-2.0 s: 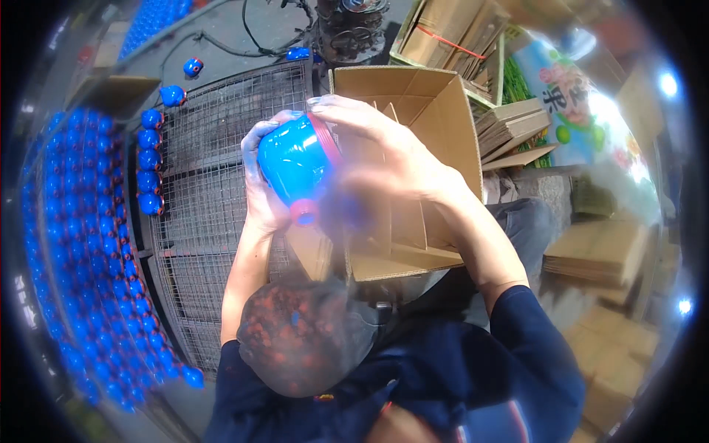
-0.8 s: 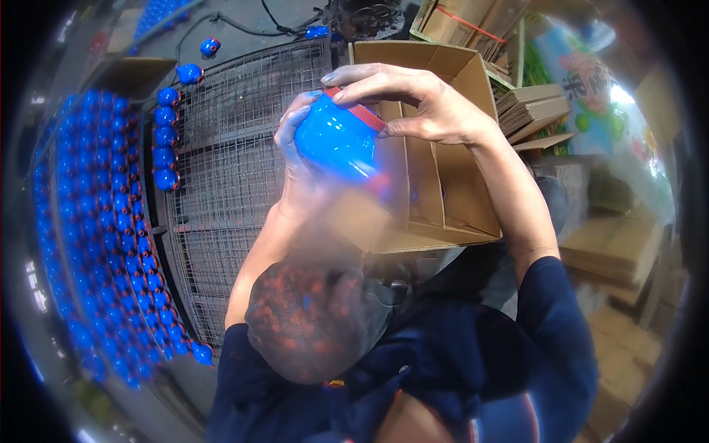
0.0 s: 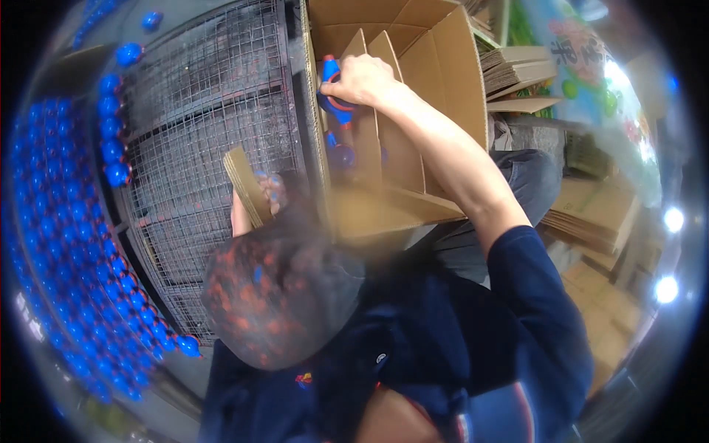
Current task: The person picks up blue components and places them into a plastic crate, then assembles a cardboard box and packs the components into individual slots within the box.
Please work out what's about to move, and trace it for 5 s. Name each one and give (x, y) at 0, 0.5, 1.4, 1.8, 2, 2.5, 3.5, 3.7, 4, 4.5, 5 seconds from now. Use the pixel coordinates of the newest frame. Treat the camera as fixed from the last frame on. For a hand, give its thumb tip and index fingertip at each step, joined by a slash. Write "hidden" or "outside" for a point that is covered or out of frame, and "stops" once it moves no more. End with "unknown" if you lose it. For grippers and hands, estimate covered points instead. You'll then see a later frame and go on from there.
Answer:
blue component with red rims: (336, 94) (341, 101) (339, 95) (345, 112) stops
thin stack of cardboard pieces: (248, 188) (218, 142) (227, 106) (242, 94) (253, 80) (235, 86) (244, 90) (246, 86) (245, 91) (238, 96) (306, 61)
small cardboard piece: hidden hidden hidden hidden hidden (333, 73) (368, 80) (423, 72) (431, 71) hidden hidden
left hand: (243, 181)/(258, 177) (192, 143)/(221, 123) (223, 90)/(236, 86) (221, 83)/(248, 74) (243, 74)/(258, 64) (209, 76)/(239, 57) (237, 80)/(245, 68) (238, 75)/(247, 63) (237, 78)/(244, 66) (224, 83)/(237, 72) (297, 56)/(302, 52)
right hand: (330, 92)/(353, 78) (332, 74)/(346, 73) (336, 123)/(337, 114) (340, 130)/(342, 128) (338, 52)/(330, 69) (348, 78)/(351, 70) (375, 81)/(384, 73) (421, 75)/(437, 64) (425, 80)/(433, 74) (370, 131)/(372, 125) (373, 28)/(360, 31)

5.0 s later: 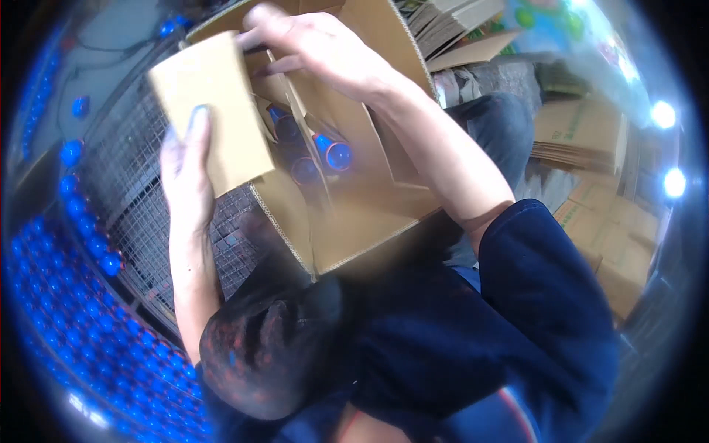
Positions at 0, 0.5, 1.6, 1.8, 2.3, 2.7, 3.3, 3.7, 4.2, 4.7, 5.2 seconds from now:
blue component with red rims: (212, 373) (212, 373) (236, 379) (241, 379) (199, 348) (90, 346) (84, 359) outside (384, 90) hidden hidden
blue component with red rims: (111, 264) (111, 264) (111, 264) (111, 264) (111, 264) (111, 264) (181, 256) (232, 253) (222, 252) (165, 187) (169, 207)
left hand: (198, 118)/(207, 102) (175, 237)/(176, 225) (246, 369)/(239, 386) (244, 371)/(247, 389) (211, 336)/(214, 318) (128, 262)/(137, 254) (203, 260)/(212, 256) (263, 264)/(267, 262) (208, 256)/(221, 243) (181, 217)/(164, 164) (253, 196)/(171, 77)
right hand: (258, 50)/(257, 51) (345, 93)/(349, 86) (351, 28)/(348, 12) (313, 38)/(304, 23) (148, 252)/(152, 241) (126, 188)/(138, 205) (161, 152)/(154, 180) (259, 109)/(214, 135) (360, 33)/(372, 26) (346, 99)/(352, 97) (183, 147)/(180, 112)

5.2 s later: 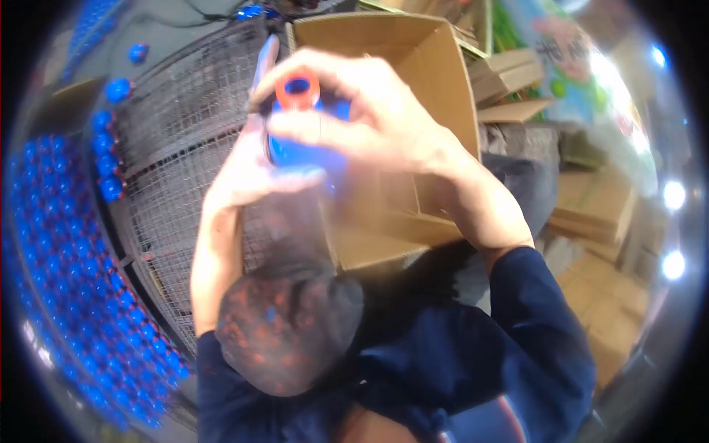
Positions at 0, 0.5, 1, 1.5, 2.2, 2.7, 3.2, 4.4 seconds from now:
blue component with red rims: (305, 133) (391, 115) (300, 148) (252, 264) (383, 125) (375, 131) (370, 135) (370, 135)
green and white plastic bag: (576, 78) (576, 78) (576, 78) (576, 78) (576, 78) (576, 78) (576, 78) (580, 92)
left hand: (329, 171)/(278, 52) (306, 165)/(280, 124) (285, 128)/(299, 73) (258, 167)/(297, 116) (340, 114)/(302, 58) (318, 121)/(302, 69) (317, 114)/(290, 65) (592, 113)/(579, 100)
right hand: (308, 103)/(302, 78) (384, 90)/(394, 89) (336, 116)/(346, 78) (332, 228)/(326, 200) (381, 91)/(391, 90) (351, 120)/(359, 119) (552, 85)/(543, 68) (594, 116)/(568, 106)

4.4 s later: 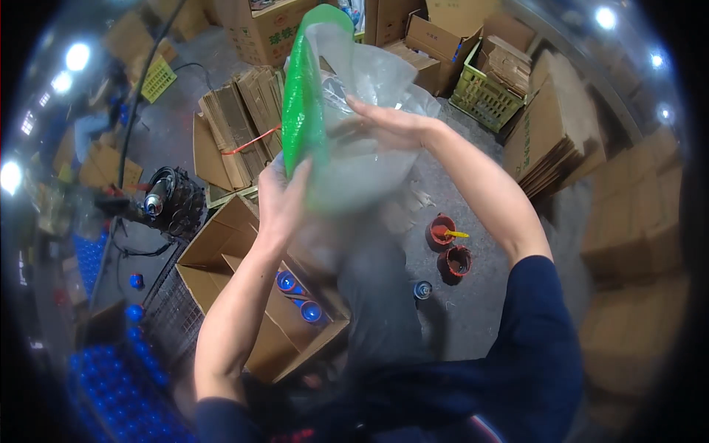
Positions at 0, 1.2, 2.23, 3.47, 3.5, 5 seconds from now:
green and white plastic bag: (349, 116) (372, 123) (374, 106) (351, 122) stops
thick stack of cardboard pieces: hidden hidden (331, 152) (163, 304) (165, 304) (198, 366)
left hand: (314, 156)/(313, 151) (358, 180)/(340, 148) (341, 180)/(336, 168) (153, 308)/(163, 287) (153, 310)/(164, 289) (183, 367)/(193, 353)
right hand: (354, 130)/(352, 142) (380, 74)/(389, 61) (392, 89)/(390, 81) (169, 293)/(172, 278) (174, 288)/(178, 275) (286, 231)/(286, 222)

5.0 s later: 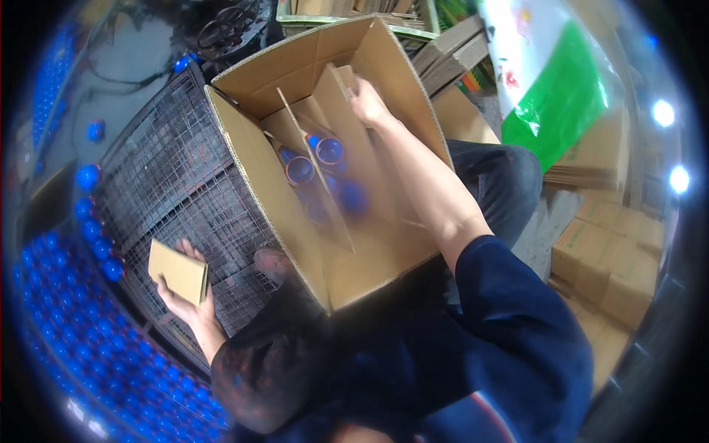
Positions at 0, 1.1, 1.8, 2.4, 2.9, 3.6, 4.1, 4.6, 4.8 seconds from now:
blue component with red rims: (113, 269) (120, 271) (161, 187) (146, 224) (275, 142) hidden hidden hidden hidden
blue component with red rims: (101, 249) (101, 249) (102, 247) (194, 270) (215, 270) (156, 251) (151, 231) (155, 213) (170, 218)
thick stack of cardboard pieces: (178, 271) (149, 259) (128, 249) (240, 298) (250, 284) (200, 304) (200, 292) (209, 262) (216, 278)
left hand: (158, 275)/(169, 247) (132, 266)/(144, 264) (113, 253)/(123, 238) (212, 283)/(216, 277) (234, 270)/(201, 277) (178, 271)/(157, 244) (197, 237)/(150, 204) (210, 222)/(147, 187) (218, 232)/(160, 178)
right hand: (351, 92)/(351, 82) (146, 232)/(137, 232) (183, 142)/(175, 164) (145, 152)/(140, 185) (272, 115)/(285, 99) (290, 130)/(298, 129) (275, 137)/(279, 135) (255, 130)/(251, 122) (199, 196)/(163, 163)

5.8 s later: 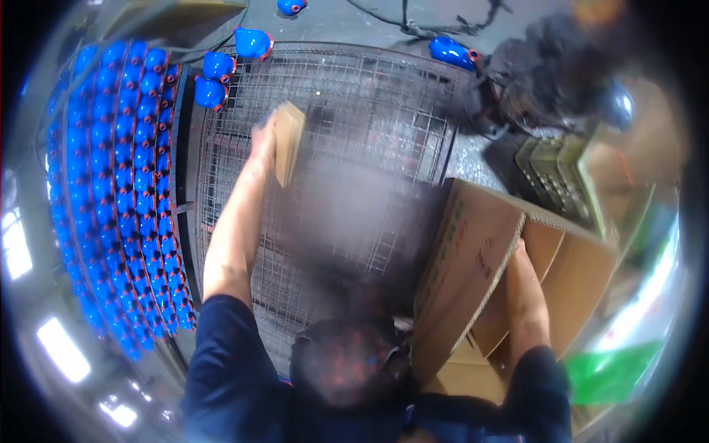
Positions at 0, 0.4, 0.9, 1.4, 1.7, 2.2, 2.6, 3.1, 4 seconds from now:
blue component with red rims: (253, 43) (236, 48) (391, 177) (581, 406) outside (569, 439) (577, 403) (582, 292) hidden
thick stack of cardboard pieces: (288, 142) (269, 78) (349, 271) (432, 363) (477, 401) (476, 402) (476, 277) (441, 222) (337, 92)
left hand: (270, 111)/(279, 117) (259, 54)/(268, 64) (380, 210)/(388, 215) (505, 350)/(489, 338) (523, 397)/(516, 380) (515, 393)/(510, 383) (502, 293)/(504, 275) (511, 273)/(506, 266) (350, 50)/(370, 55)
right hand: (483, 216)/(489, 212) (484, 221)/(489, 217) (494, 212)/(497, 207) (609, 360)/(600, 317) (595, 403)/(593, 368) (588, 399)/(584, 373) (599, 404)/(603, 383) (564, 258)/(573, 253) (562, 232)/(561, 225)

